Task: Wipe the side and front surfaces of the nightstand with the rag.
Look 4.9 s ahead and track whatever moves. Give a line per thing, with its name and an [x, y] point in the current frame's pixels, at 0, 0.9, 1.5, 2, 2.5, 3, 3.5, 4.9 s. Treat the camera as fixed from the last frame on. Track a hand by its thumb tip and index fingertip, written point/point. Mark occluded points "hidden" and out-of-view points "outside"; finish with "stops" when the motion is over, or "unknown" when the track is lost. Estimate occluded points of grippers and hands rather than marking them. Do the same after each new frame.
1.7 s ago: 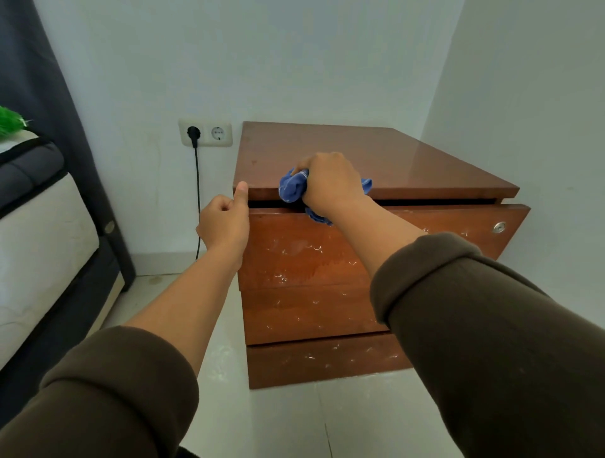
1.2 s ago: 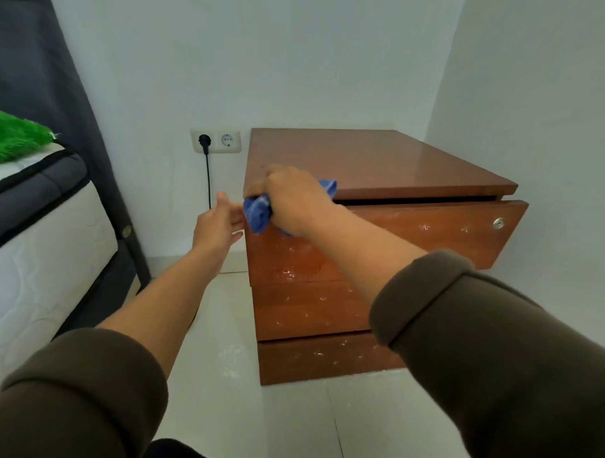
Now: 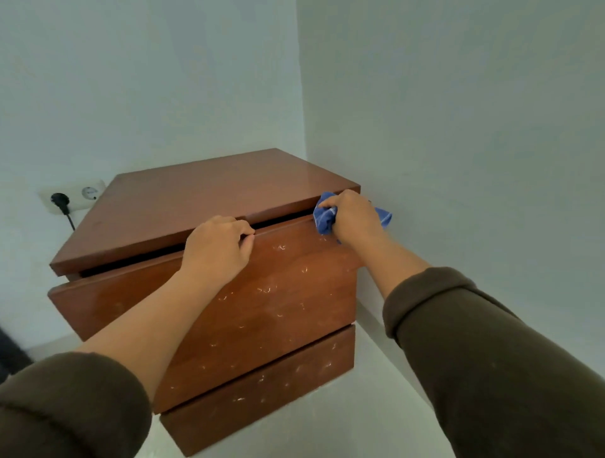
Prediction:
blue checked rag: [336, 214] [292, 227] [125, 273] [122, 321] [126, 353] [154, 293] [179, 333] [229, 247]
wooden drawer with lock: [232, 288] [244, 266] stops
left hand: [252, 226]/[253, 222] [159, 247]/[155, 227] [42, 254]/[70, 247] [70, 259]/[73, 250] [71, 257]/[74, 249] [124, 230]/[142, 223] [123, 233]/[141, 226] [207, 209]/[214, 221]
right hand: [338, 217]/[323, 217] [297, 226]/[288, 208] [133, 298]/[119, 278] [129, 363]/[117, 334] [121, 360]/[106, 345] [167, 321]/[148, 304] [175, 335]/[161, 325] [236, 264]/[224, 252]

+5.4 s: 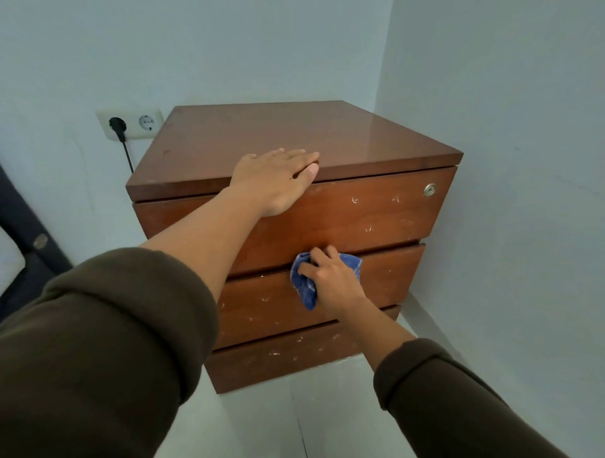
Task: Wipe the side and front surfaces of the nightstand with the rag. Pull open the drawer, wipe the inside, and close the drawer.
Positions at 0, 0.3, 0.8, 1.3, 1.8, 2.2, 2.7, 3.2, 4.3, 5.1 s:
blue checked rag: [314, 275] [333, 220] [350, 250] [370, 218] [381, 259] [408, 215] [406, 251] [375, 276] [270, 292] [248, 339]
plain wooden drawer: [298, 299] [298, 299] [298, 299] [298, 299] [298, 299] [298, 299] [298, 299] [298, 299] [298, 299] [315, 314]
left hand: [313, 162]/[316, 146] [315, 159]/[314, 149] [347, 157]/[353, 146] [359, 154]/[357, 146] [391, 153]/[390, 144] [395, 152]/[391, 144] [421, 157]/[418, 143] [380, 186]/[383, 145] [223, 236]/[224, 156] [223, 235]/[225, 160]
right hand: [314, 281]/[301, 262] [341, 248]/[328, 225] [355, 270]/[345, 253] [370, 237]/[364, 218] [376, 279]/[370, 262] [406, 229]/[403, 215] [404, 281]/[398, 258] [390, 292]/[370, 258] [254, 300]/[240, 268] [255, 326]/[244, 284]

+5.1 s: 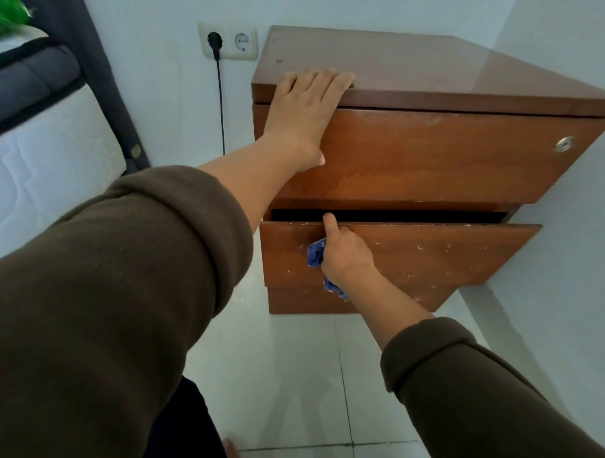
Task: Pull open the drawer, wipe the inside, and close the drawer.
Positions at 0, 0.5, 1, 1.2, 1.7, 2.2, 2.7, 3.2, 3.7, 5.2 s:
blue checked rag: [323, 263] [338, 234] [292, 227] [308, 229] [418, 230] [524, 233] [476, 265] [388, 258] [385, 243] [296, 285]
plain wooden drawer: [392, 255] [391, 266] [389, 264] [390, 263] [394, 266] [396, 267] [401, 266] [390, 262] [384, 242] [380, 238]
left hand: [323, 156]/[345, 72] [257, 161]/[272, 124] [260, 222]/[256, 192] [275, 218]/[281, 215] [371, 222]/[375, 218] [422, 218]/[434, 217] [400, 223]/[409, 214] [271, 227]/[266, 226] [255, 210]/[256, 203] [317, 139]/[308, 89]
right hand: [333, 253]/[327, 212] [340, 210]/[328, 200] [289, 232]/[269, 211] [309, 227]/[286, 211] [424, 236]/[399, 213] [522, 240]/[507, 216] [502, 255]/[500, 245] [403, 248]/[404, 244] [400, 234]/[403, 232] [284, 294]/[280, 275]

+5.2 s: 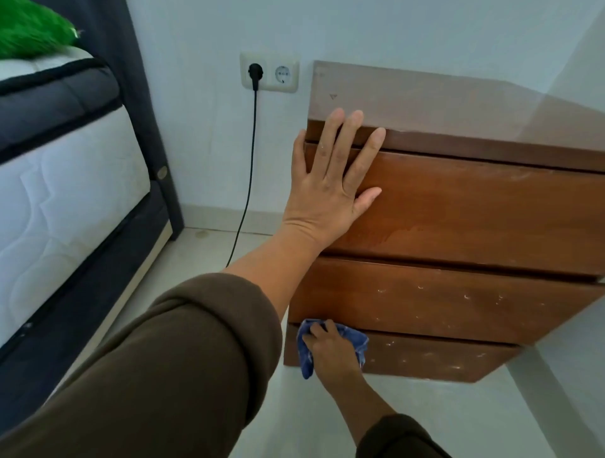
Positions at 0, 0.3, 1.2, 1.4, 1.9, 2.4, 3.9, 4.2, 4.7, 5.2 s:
blue checked rag: [321, 342] [330, 320] [357, 345] [394, 318] [395, 337] [417, 337] [492, 335] [478, 356] [562, 301] [498, 362]
left hand: [372, 184]/[370, 129] [323, 253]/[362, 222] [338, 275]/[353, 252] [358, 283]/[374, 257] [386, 279]/[413, 260] [384, 281]/[411, 260] [473, 293]/[511, 271] [490, 290]/[515, 272] [496, 297]/[533, 273] [507, 298]/[533, 274]
right hand: [307, 353]/[303, 327] [328, 354]/[321, 324] [355, 353]/[345, 335] [395, 335]/[386, 319] [396, 362]/[387, 341] [415, 357]/[409, 339] [481, 359]/[480, 338] [469, 358]/[461, 340] [552, 314]/[551, 298] [491, 366]/[485, 348]

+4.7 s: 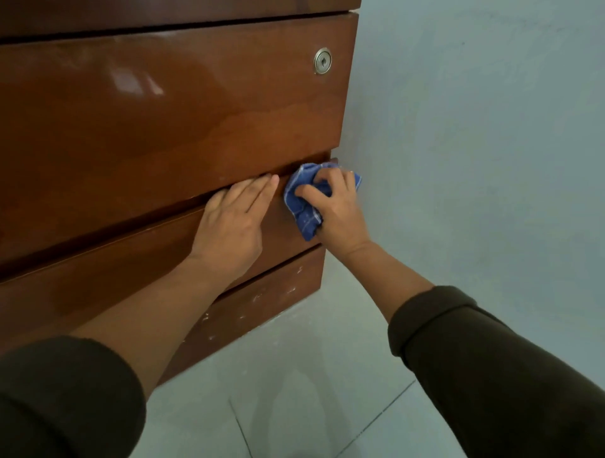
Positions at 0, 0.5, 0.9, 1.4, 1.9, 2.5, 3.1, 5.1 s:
blue checked rag: [310, 194] [310, 270] [241, 341] [184, 363] [184, 360] [187, 370] [91, 386] hidden
plain wooden drawer: [227, 321] [227, 321] [227, 321] [227, 321] [222, 319] [223, 333] [210, 344] hidden
left hand: [247, 222]/[269, 180] [252, 218]/[271, 180] [205, 248]/[216, 194] [87, 319]/[84, 249] [76, 307]/[86, 246] [75, 311]/[83, 248] [43, 437]/[28, 391] unknown
right hand: [309, 209]/[301, 195] [305, 277]/[298, 263] [256, 345]/[232, 306] [185, 356]/[170, 313] [174, 349]/[167, 314] [175, 362]/[170, 325] [100, 389]/[80, 359] unknown

